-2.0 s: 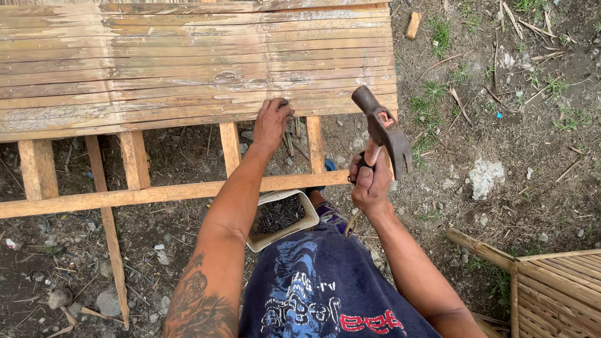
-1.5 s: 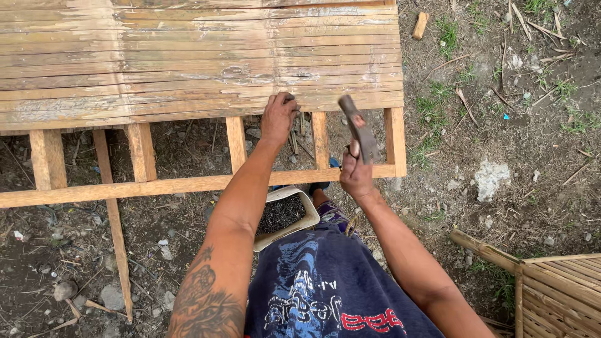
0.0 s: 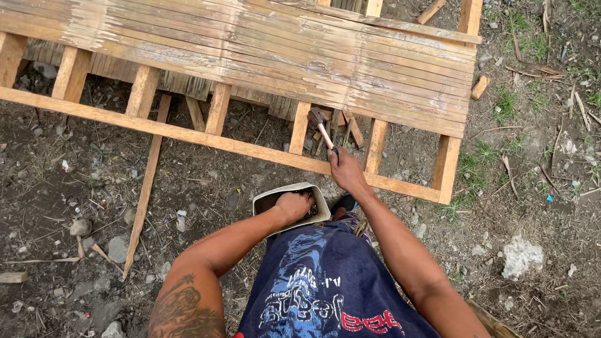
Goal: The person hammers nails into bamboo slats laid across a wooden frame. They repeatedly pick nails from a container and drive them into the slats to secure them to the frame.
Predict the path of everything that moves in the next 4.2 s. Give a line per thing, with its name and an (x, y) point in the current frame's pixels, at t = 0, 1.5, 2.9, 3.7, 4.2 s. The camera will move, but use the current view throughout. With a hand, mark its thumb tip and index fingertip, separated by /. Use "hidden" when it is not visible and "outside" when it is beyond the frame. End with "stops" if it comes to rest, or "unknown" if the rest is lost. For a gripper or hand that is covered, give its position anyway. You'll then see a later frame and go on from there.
claw hammer with pink and black handle: (325, 135) (314, 98) (292, 88) (315, 99) (308, 109)
left hand: (303, 208)/(304, 206) (288, 94)/(285, 88) (267, 86)/(267, 81) (276, 96)/(277, 89) (258, 195)/(258, 195)
right hand: (330, 154)/(337, 160) (325, 122)/(329, 123) (291, 101)/(296, 91) (316, 120)/(322, 126) (312, 127)/(317, 131)

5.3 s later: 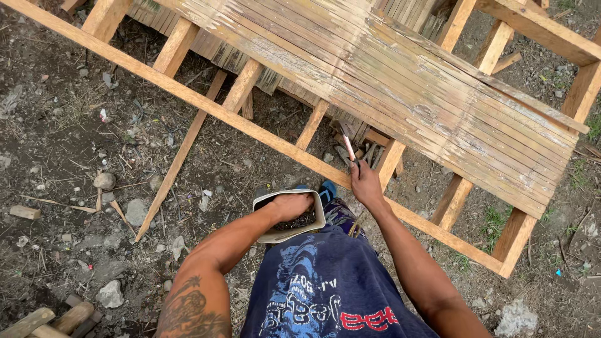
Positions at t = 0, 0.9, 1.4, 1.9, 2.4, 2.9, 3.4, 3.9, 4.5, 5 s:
claw hammer with pink and black handle: (348, 146) (335, 156) (313, 115) (298, 85) (300, 94) (325, 69) (335, 78) (308, 113) (300, 116) (293, 122)
left hand: (304, 207)/(304, 205) (312, 222)/(314, 215) (265, 82)/(273, 73) (285, 76)/(286, 71) (285, 80)/(287, 73) (282, 79)/(286, 74) (284, 80)/(285, 69) (280, 95)/(283, 89) (261, 182)/(262, 183) (270, 188)/(273, 184)
right hand: (352, 163)/(356, 169) (339, 173)/(344, 176) (307, 136)/(311, 142) (291, 103)/(294, 104) (295, 113)/(299, 118) (313, 96)/(317, 103) (314, 109)/(317, 107) (303, 132)/(307, 140) (299, 135)/(304, 142) (296, 139)/(303, 146)

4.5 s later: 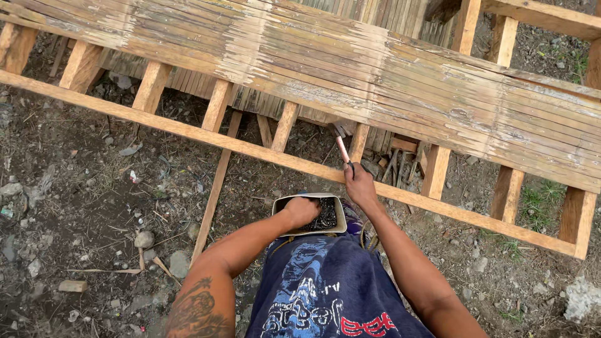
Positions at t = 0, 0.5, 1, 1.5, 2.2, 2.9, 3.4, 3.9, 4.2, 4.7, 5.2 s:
claw hammer with pink and black handle: (342, 147) (336, 154) (317, 108) (293, 94) (294, 103) (351, 118) (296, 108) (310, 119) (305, 131) (289, 121) (260, 86)
left hand: (311, 214)/(311, 215) (328, 222)/(329, 217) (280, 107)/(280, 101) (274, 91)/(274, 86) (274, 88)/(284, 71) (272, 87)/(283, 69) (270, 88)/(278, 67) (283, 196)/(296, 192) (285, 200)/(285, 202) (269, 203)/(273, 198) (237, 69)/(237, 66)
right hand: (346, 165)/(350, 171) (343, 170)/(349, 175) (320, 134)/(324, 140) (289, 119)/(294, 124) (292, 120)/(297, 128) (309, 117)/(312, 110) (297, 128)/(302, 135) (311, 140)/(317, 147) (309, 152)/(316, 159) (294, 142)/(301, 150) (258, 106)/(265, 116)

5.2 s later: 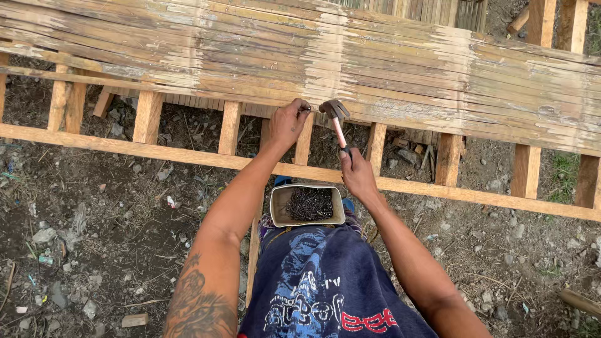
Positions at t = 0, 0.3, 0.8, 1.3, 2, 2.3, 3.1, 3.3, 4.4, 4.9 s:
claw hammer with pink and black handle: (338, 129) (345, 119) (372, 148) (355, 139) (333, 120) (344, 127) (352, 128) (343, 125) (297, 108) (318, 102)
left hand: (307, 112)/(305, 108) (308, 109)/(307, 103) (300, 115)/(303, 108) (300, 113)/(303, 107) (297, 114)/(300, 110) (314, 215)/(319, 213) (315, 217)/(323, 209) (317, 221)/(320, 218) (282, 99)/(281, 95) (273, 101)/(277, 96)
right hand: (341, 151)/(345, 157) (343, 149)/(341, 149) (357, 158)/(358, 146) (339, 147)/(343, 141) (338, 143)/(342, 149) (344, 146)/(347, 151) (353, 150)/(357, 158) (344, 146)/(347, 152) (300, 134)/(304, 136) (318, 136)/(320, 139)

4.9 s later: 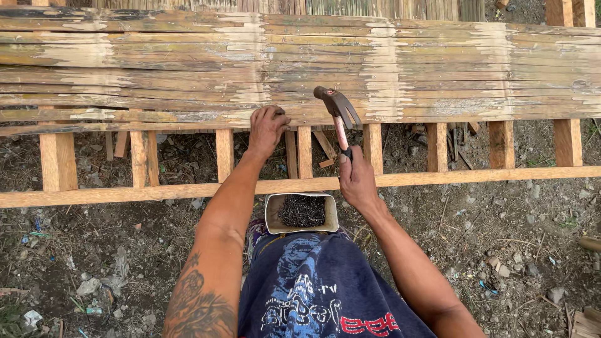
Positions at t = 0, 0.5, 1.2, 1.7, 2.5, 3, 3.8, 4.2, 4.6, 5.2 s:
claw hammer with pink and black handle: (340, 126) (369, 137) (324, 124) (318, 134) (299, 165) (280, 159) (272, 129) (276, 142) (306, 149) (266, 124)
left hand: (285, 128)/(288, 122) (284, 131)/(286, 129) (281, 130)/(285, 125) (281, 133)/(284, 127) (311, 229)/(310, 228) (294, 228)/(298, 223) (245, 123)/(242, 119) (244, 122)/(242, 118) (229, 132)/(236, 125) (235, 131)/(239, 124)
right hand: (346, 162)/(347, 163) (354, 169)/(351, 162) (328, 148)/(331, 154) (326, 158)/(333, 161) (315, 183)/(321, 181) (294, 176)/(302, 178) (282, 151)/(287, 149) (280, 154)/(286, 150) (293, 157)/(295, 150) (277, 141)/(287, 144)

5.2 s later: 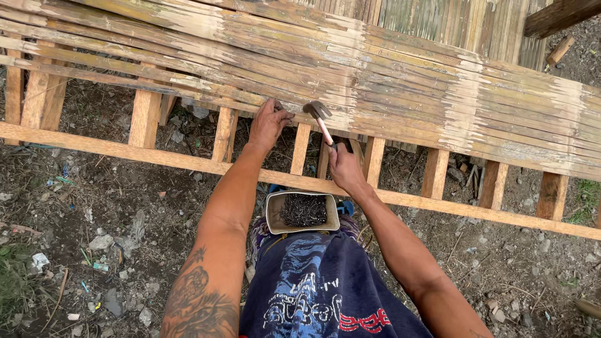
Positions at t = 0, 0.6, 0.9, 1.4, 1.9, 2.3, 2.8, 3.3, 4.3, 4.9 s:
claw hammer with pink and black handle: (323, 127) (341, 106) (327, 126) (324, 131) (262, 156) (232, 152) (228, 133) (257, 108) (274, 55) (268, 76)
left hand: (286, 124)/(293, 118) (283, 120)/(288, 116) (282, 116)/(283, 111) (274, 166)/(274, 159) (284, 210)/(281, 207) (255, 218)/(257, 214) (223, 212)/(231, 212) (226, 141)/(231, 138) (256, 48)/(255, 43) (223, 47)/(216, 31)
right hand: (330, 146)/(336, 150) (344, 142)/(344, 140) (328, 144)/(336, 150) (325, 155)/(330, 158) (277, 181)/(286, 179) (245, 179)/(257, 179) (231, 158)/(241, 162) (256, 138)/(262, 140) (263, 73)/(267, 79) (257, 99)/(259, 110)

